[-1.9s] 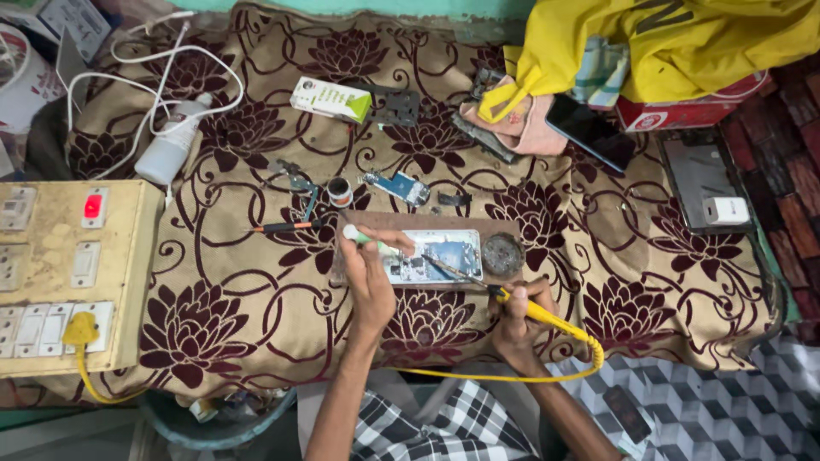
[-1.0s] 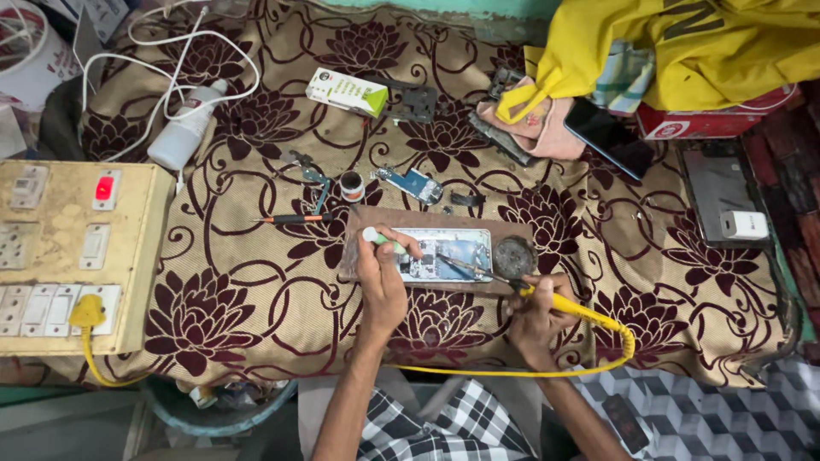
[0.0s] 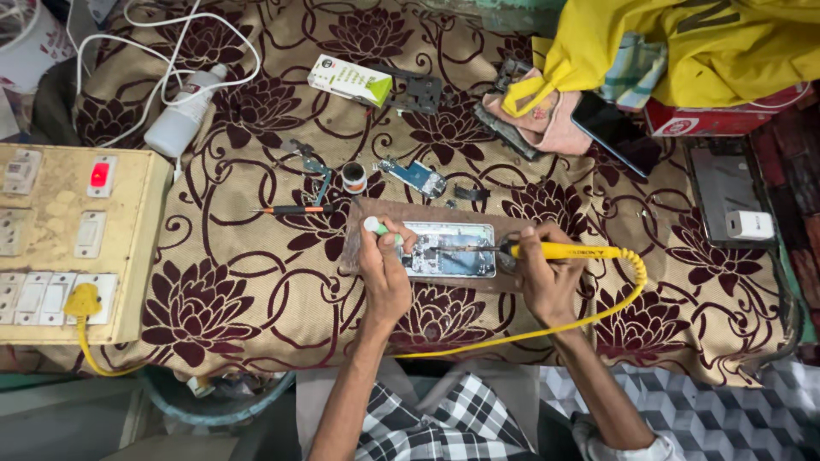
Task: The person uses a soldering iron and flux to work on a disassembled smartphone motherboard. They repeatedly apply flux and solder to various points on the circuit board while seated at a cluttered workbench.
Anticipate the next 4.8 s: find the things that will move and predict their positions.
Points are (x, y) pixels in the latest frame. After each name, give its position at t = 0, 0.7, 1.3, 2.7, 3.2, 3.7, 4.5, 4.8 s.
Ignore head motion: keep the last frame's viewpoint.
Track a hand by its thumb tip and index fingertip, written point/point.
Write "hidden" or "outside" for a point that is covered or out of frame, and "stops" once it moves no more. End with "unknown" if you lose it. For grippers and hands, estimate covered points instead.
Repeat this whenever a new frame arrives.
yellow soldering iron: (525, 251) (517, 220) (538, 302) (524, 298) (527, 285) (527, 275) (537, 288) (536, 288)
right hand: (532, 232)/(519, 253) (514, 202)/(514, 222) (546, 290)/(529, 294) (531, 279)/(523, 293) (530, 266)/(523, 291) (531, 255)/(521, 277) (540, 278)/(528, 284) (544, 271)/(532, 287)

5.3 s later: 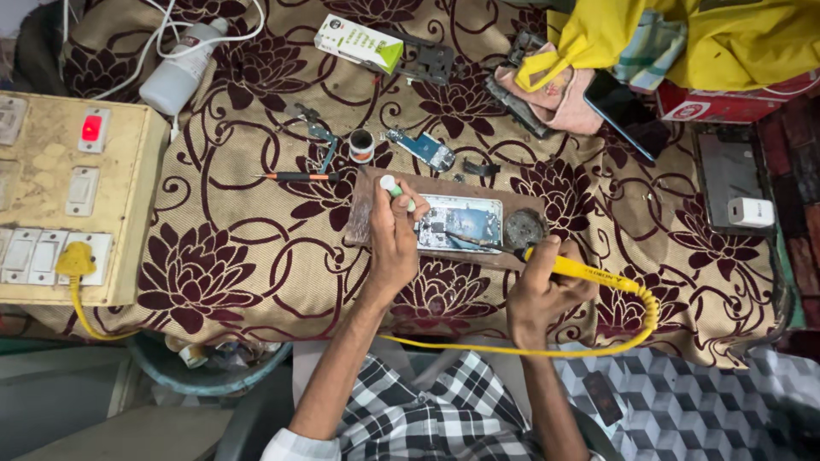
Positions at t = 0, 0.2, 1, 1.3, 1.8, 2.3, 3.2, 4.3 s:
yellow soldering iron: (538, 257) (533, 265) (547, 288) (555, 282) (542, 284) (528, 288) (530, 201) (551, 207)
right hand: (549, 240)/(538, 274) (544, 245)/(531, 278) (563, 276)/(542, 287) (578, 286)/(559, 280) (563, 272)/(548, 283) (544, 278)/(536, 283) (531, 182)/(529, 208) (557, 183)/(548, 216)

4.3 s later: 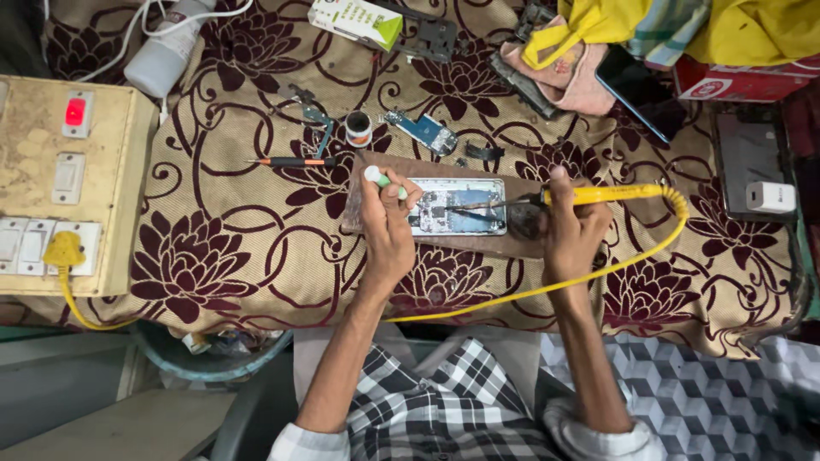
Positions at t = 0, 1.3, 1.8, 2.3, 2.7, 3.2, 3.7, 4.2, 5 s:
yellow soldering iron: (555, 197) (553, 179) (552, 186) (557, 199) (575, 241) (550, 262) stops
green screwdriver with white cap: (388, 184) (388, 181) (387, 178) (388, 176) (392, 175) (367, 184) (384, 185) stops
left hand: (388, 182)/(400, 186) (390, 179)/(398, 189) (388, 177)/(399, 184) (388, 175)/(400, 180) (385, 173)/(400, 173) (356, 171)/(372, 172) (382, 182)/(395, 182) stops
right hand: (563, 171)/(552, 206) (563, 171)/(553, 174) (567, 169)/(551, 193) (578, 180)/(564, 206) (604, 246)/(578, 236) (570, 262)/(555, 258) (567, 257)/(553, 263) stops

